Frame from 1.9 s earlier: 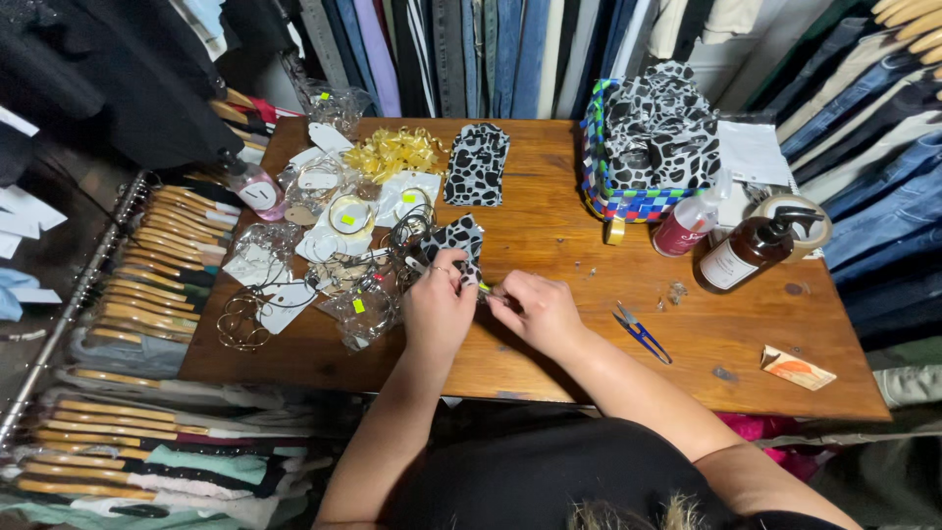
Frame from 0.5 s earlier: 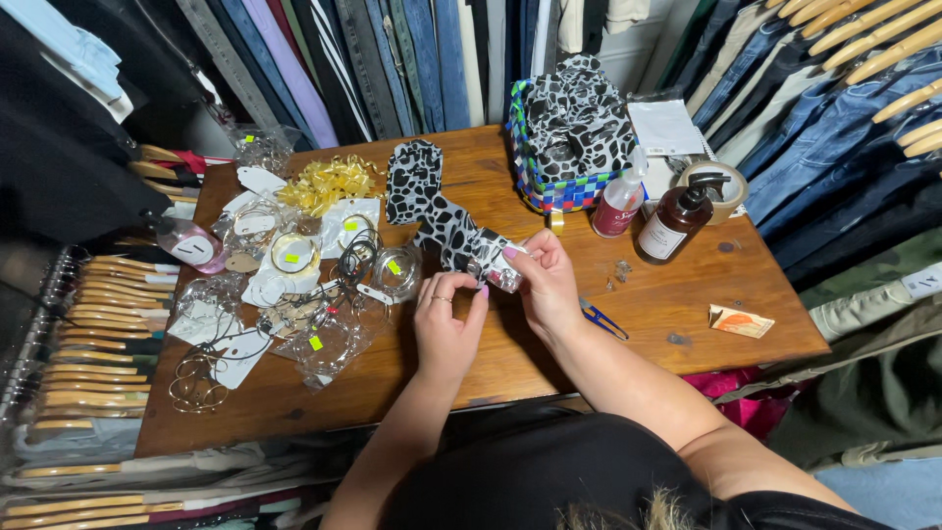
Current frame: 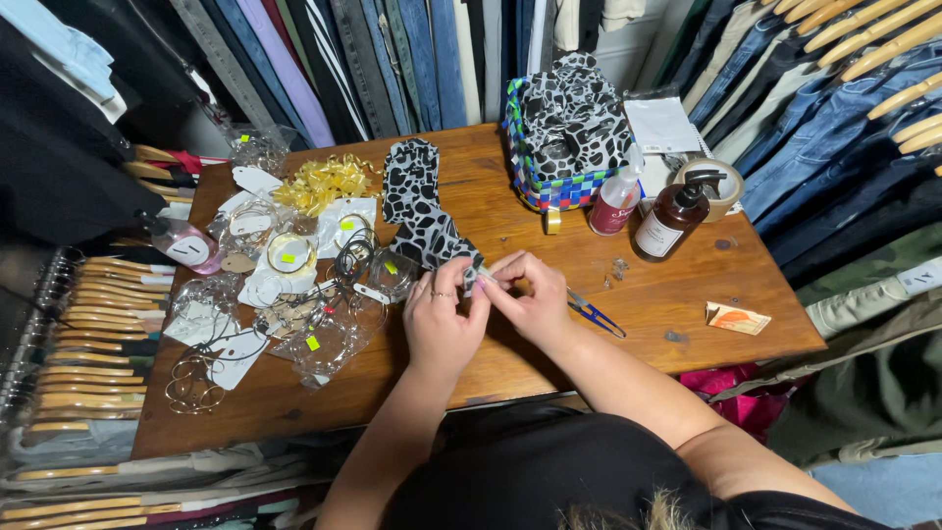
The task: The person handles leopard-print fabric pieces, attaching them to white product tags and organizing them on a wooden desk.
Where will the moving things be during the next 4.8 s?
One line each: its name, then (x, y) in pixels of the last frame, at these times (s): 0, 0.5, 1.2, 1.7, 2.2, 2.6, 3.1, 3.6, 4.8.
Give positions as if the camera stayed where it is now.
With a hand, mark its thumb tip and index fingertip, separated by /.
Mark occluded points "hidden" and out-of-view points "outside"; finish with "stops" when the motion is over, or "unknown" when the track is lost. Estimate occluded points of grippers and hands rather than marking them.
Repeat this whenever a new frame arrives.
leopard-print plastic gift bag: (437, 241) (467, 239) (480, 219) (483, 216) (484, 232) (485, 231) (483, 234) (456, 242) (474, 292)
small clear jewelry packet with yellow sticker: (480, 277) (484, 276) (489, 275) (500, 265) hidden hidden hidden hidden hidden
left hand: (474, 284)/(468, 264) (487, 291)/(491, 282) (464, 277)/(436, 259) (481, 275)/(475, 291) (489, 284)/(482, 301) (496, 283)/(489, 301) (490, 285)/(481, 305) (475, 287)/(466, 306) (454, 291)/(440, 316)
right hand: (475, 280)/(492, 279) (502, 259)/(522, 264) (506, 259)/(521, 265) (515, 249)/(535, 261) (510, 243)/(529, 260) (517, 246)/(530, 257) (508, 252)/(512, 246) (483, 273)/(492, 257) (496, 322)/(485, 314)

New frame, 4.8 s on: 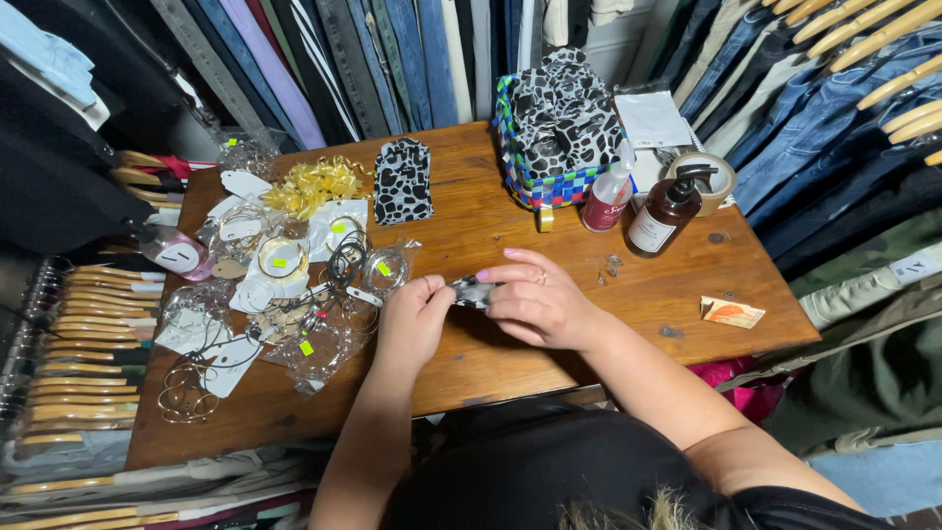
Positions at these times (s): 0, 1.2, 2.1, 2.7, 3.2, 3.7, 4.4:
leopard-print plastic gift bag: (471, 293) (495, 310) (493, 325) (488, 312) (487, 295) (496, 322) (489, 340)
left hand: (451, 292)/(437, 318) (470, 298)/(460, 241) (487, 344)/(477, 341) (470, 327)/(460, 327) (462, 320)/(458, 309) (467, 334)/(467, 329) (468, 352)/(468, 351)
right hand: (493, 323)/(482, 315) (493, 303)/(493, 287) (510, 313)/(522, 304) (521, 289)/(528, 285) (510, 278)/(514, 282) (514, 306)/(505, 300) (509, 314)/(501, 308)

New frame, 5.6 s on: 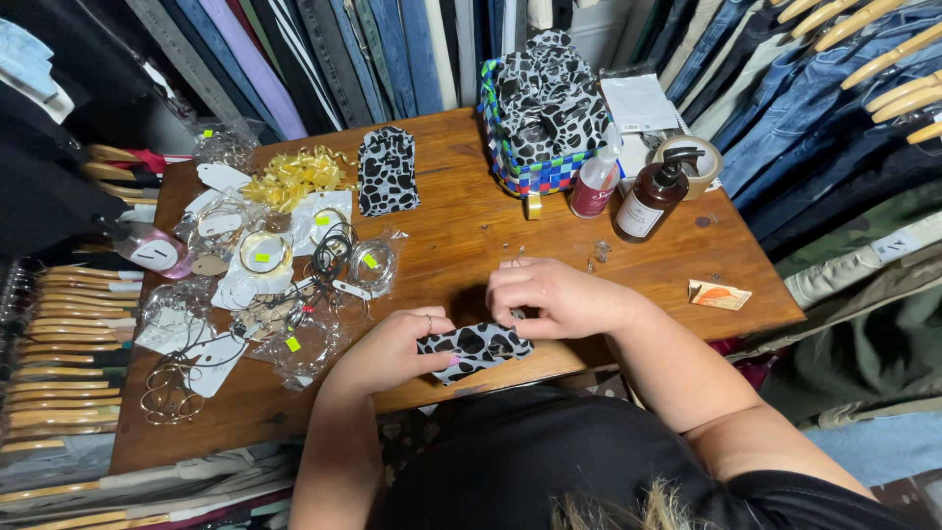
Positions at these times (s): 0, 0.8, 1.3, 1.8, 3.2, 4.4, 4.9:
leopard-print plastic gift bag: (474, 349) (466, 323) (464, 308) (493, 292) hidden hidden hidden
leopard-print plastic gift bag: (387, 172) (387, 172) (387, 172) (387, 172) (383, 175) (438, 263) (435, 291)
left hand: (452, 356)/(454, 352) (456, 346)/(447, 345) (453, 335)/(445, 332) (470, 285)/(475, 291) (384, 309)/(391, 305) (433, 276)/(425, 288) (417, 303)/(407, 320)
right hand: (501, 325)/(511, 327) (507, 342)/(505, 319) (522, 303)/(522, 267) (504, 271)/(507, 257) (405, 213)/(403, 202) (467, 245)/(475, 227) (441, 288)/(443, 282)

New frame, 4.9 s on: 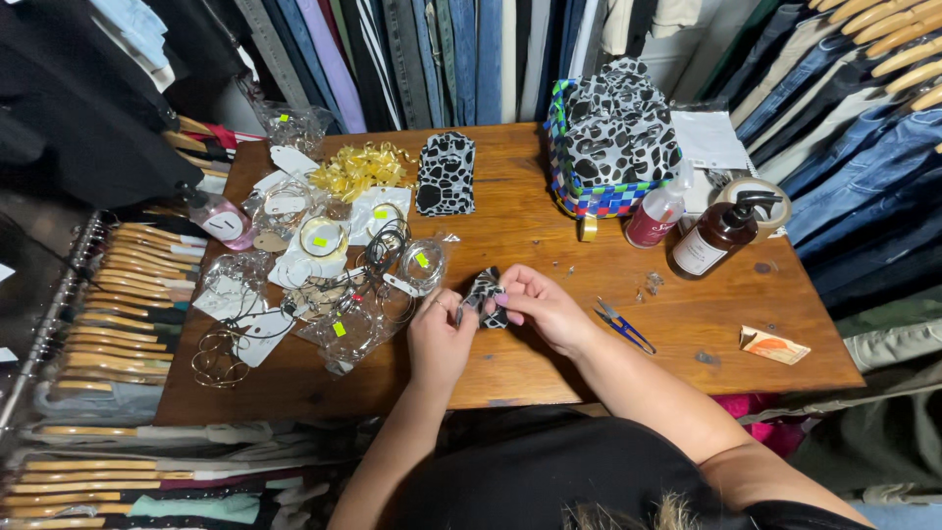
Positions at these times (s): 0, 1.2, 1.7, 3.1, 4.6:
leopard-print plastic gift bag: (487, 299) (295, 339) (310, 323) (445, 290) (457, 285)
metal bangle with white tag: hidden hidden (301, 249) (445, 272) (515, 313)
left hand: (466, 308)/(454, 323) (270, 368)/(262, 360) (291, 333)/(284, 338) (435, 284)/(430, 281) (433, 286)/(435, 278)
right hand: (493, 297)/(495, 291) (307, 278)/(319, 264) (322, 241)/(320, 236) (438, 278)/(425, 260) (521, 346)/(498, 279)

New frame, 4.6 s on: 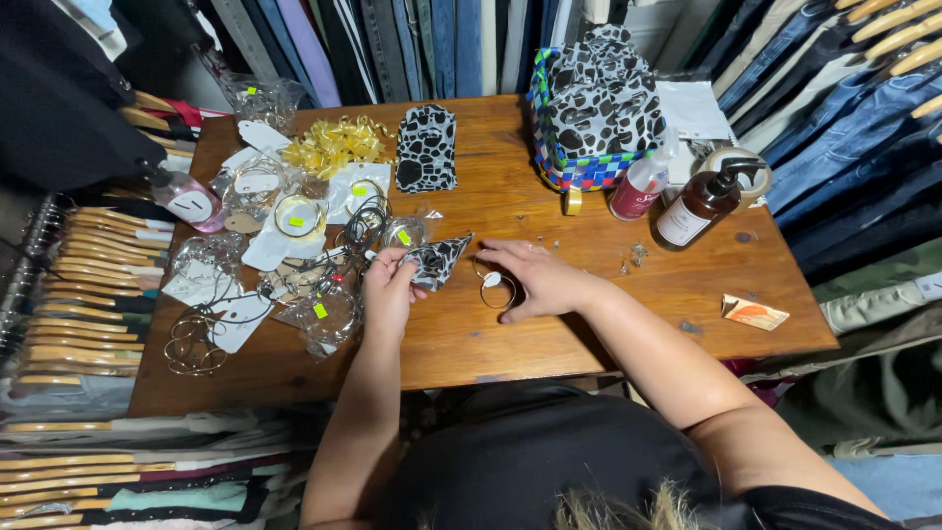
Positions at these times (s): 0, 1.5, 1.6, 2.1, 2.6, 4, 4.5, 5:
leopard-print plastic gift bag: (437, 262) (436, 269) (437, 272) (443, 271) (456, 280) (452, 270) (461, 272) (462, 270)
metal bangle with white tag: (497, 289) (492, 300) (483, 309) (485, 302) (466, 275) hidden hidden hidden
left hand: (413, 263)/(415, 255) (411, 269)/(411, 258) (414, 269)/(415, 257) (420, 268)/(420, 258) (439, 268)/(439, 258) (437, 263)/(446, 246) (450, 266)/(461, 249) (442, 258)/(453, 242)
right hand: (504, 322)/(480, 254) (489, 310)/(484, 295) (491, 314)/(486, 292) (486, 316)/(473, 293) (468, 280)/(453, 262) (461, 285)/(468, 270) (461, 276)/(470, 268) (477, 290)/(488, 278)

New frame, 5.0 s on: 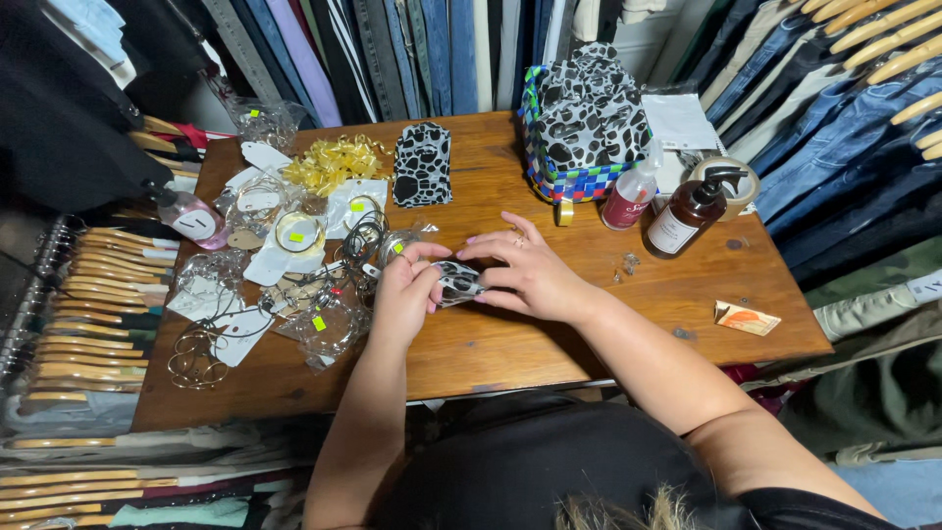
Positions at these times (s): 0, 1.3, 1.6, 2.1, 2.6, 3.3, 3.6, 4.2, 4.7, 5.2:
leopard-print plastic gift bag: (456, 281) (593, 35) (581, 83) hidden hidden hidden hidden hidden hidden hidden
leopard-print plastic gift bag: (422, 163) (422, 163) (422, 163) (422, 163) (413, 162) (462, 234) (458, 269) (443, 286) (438, 286) (432, 286)
left hand: (437, 270)/(448, 254) (418, 273)/(422, 263) (368, 287)/(376, 280) (356, 297)/(359, 290) (346, 289)/(347, 281) (434, 262)/(438, 261) (442, 263)/(429, 281) (436, 291)/(425, 309) (447, 295)/(439, 312) (425, 302)/(427, 294)
right hand: (471, 301)/(482, 288) (612, 34)/(608, 23) (583, 71)/(614, 37) (424, 209)/(424, 188) (428, 177)/(430, 174) (486, 212)/(498, 214) (475, 242)/(486, 208) (464, 273)/(468, 262) (464, 285)/(460, 271) (452, 284)/(455, 272)

